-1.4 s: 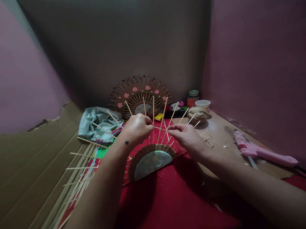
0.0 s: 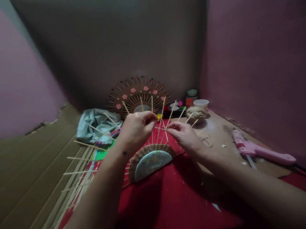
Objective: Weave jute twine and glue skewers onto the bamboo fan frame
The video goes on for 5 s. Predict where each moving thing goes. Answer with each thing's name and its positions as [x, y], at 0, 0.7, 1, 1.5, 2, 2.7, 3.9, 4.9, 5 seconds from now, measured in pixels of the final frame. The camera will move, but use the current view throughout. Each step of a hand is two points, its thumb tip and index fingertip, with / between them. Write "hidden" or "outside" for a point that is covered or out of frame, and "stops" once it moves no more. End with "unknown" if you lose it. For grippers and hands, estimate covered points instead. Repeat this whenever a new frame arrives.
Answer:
bamboo skewer fan frame: [151, 148] [157, 146] [157, 147] [158, 147] [154, 144] [155, 144] [148, 139] [152, 143] [151, 142]
length of jute twine: [169, 130] [171, 131] [171, 129] [171, 130] [176, 129] [177, 129] [207, 168] [215, 175] [215, 176]
left hand: [156, 121]/[159, 122] [163, 130]/[162, 132] [164, 130]/[164, 131] [164, 130]/[165, 133] [161, 126]/[162, 130] [163, 127]/[163, 133] [157, 119]/[155, 124] [159, 123]/[162, 128] [160, 122]/[162, 128]
right hand: [168, 130]/[167, 131] [169, 130]/[166, 131] [170, 130]/[166, 130] [169, 129]/[168, 128] [176, 129]/[176, 130] [175, 128]/[177, 131] [232, 163]/[231, 173] [235, 172]/[239, 189] [234, 172]/[236, 183]

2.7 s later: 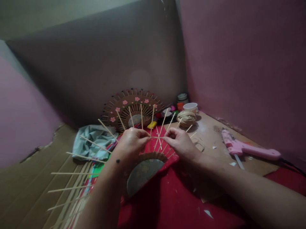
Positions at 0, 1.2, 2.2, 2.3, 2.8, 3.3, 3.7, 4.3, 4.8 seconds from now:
bamboo skewer fan frame: [144, 156] [137, 153] [140, 157] [139, 156] [143, 157] [143, 158] [142, 156] stops
length of jute twine: [165, 138] [194, 176] [201, 182] [201, 182] [199, 185] [168, 151] [170, 190] stops
pink hot glue gun: [241, 148] [241, 148] [241, 148] [241, 148] [241, 148] [241, 148] [241, 148] [239, 146] [207, 139]
left hand: [151, 138]/[152, 143] [144, 131]/[144, 136] [145, 136]/[149, 140] [145, 135]/[149, 140] [151, 137]/[152, 140] stops
right hand: [164, 137]/[166, 140] [217, 167]/[219, 177] [221, 176]/[229, 192] [221, 176]/[226, 186] [220, 171]/[227, 192] [169, 148]/[163, 143] [211, 177]/[196, 169] [253, 152]/[239, 143] [197, 149]/[182, 130]

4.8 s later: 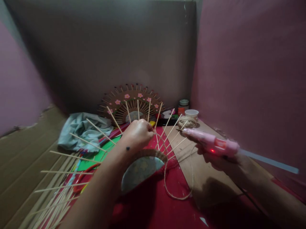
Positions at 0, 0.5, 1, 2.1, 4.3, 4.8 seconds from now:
length of jute twine: [167, 191] [167, 188] [166, 188] [166, 187] [167, 187] [165, 175]
pink hot glue gun: [216, 145] [191, 144] [189, 145] [188, 146] [228, 157] [234, 161]
right hand: [205, 153]/[191, 133] [186, 153]/[176, 135] [184, 154]/[174, 136] [182, 154]/[173, 137] [224, 157]/[224, 154] [167, 149]/[165, 153]

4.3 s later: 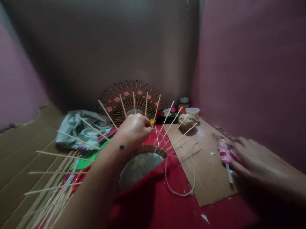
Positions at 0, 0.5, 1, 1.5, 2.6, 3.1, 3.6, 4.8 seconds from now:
length of jute twine: [168, 184] [165, 173] [176, 139] [181, 124] [187, 132] [180, 157] [175, 161] [176, 151]
pink hot glue gun: [229, 155] [235, 158] stops
right hand: [225, 154]/[225, 151] [168, 146]/[165, 151] [175, 140]/[177, 140] [181, 121]/[179, 124] [189, 132]/[190, 138] [186, 152]/[181, 153] [166, 147]/[167, 144] [168, 138]/[173, 144]

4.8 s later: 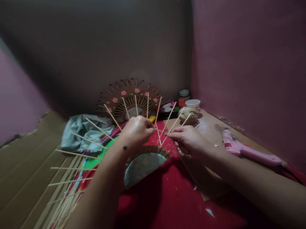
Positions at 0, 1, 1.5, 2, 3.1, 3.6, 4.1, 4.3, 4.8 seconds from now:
bamboo skewer fan frame: [144, 149] [145, 150] [146, 151] [146, 150] [148, 152] [148, 152] [149, 153] [149, 154] [152, 151]
length of jute twine: [176, 148] [178, 151] [178, 152] [178, 152] [180, 157] [179, 155] [181, 156] [181, 157] [183, 158]
left hand: [153, 131]/[154, 135] [153, 121]/[153, 124] [153, 129]/[155, 132] [154, 129]/[155, 132] [161, 142]/[164, 135] [164, 142]/[165, 138] [168, 141]/[172, 144] [166, 141]/[170, 146] [161, 129]/[161, 127]

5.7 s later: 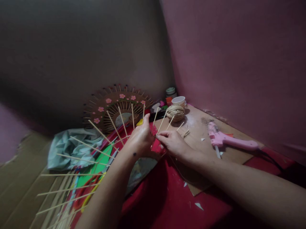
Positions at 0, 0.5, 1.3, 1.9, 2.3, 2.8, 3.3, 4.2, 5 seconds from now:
length of jute twine: [171, 159] [172, 160] [186, 177] stops
pink hot glue gun: [225, 140] [225, 140] [224, 139] [215, 129] [198, 131] [181, 134] [180, 135] [180, 135] [187, 134]
left hand: [155, 141]/[148, 114] [154, 135]/[151, 116] [150, 136]/[151, 115] [150, 136]/[151, 115] [150, 137]/[151, 116] [151, 137]/[152, 116] [153, 137]/[152, 116] [152, 137]/[152, 117] [150, 137]/[152, 117]
right hand: [157, 137]/[159, 145] [158, 137]/[158, 143] [230, 146]/[222, 136] [206, 140]/[190, 126] unknown

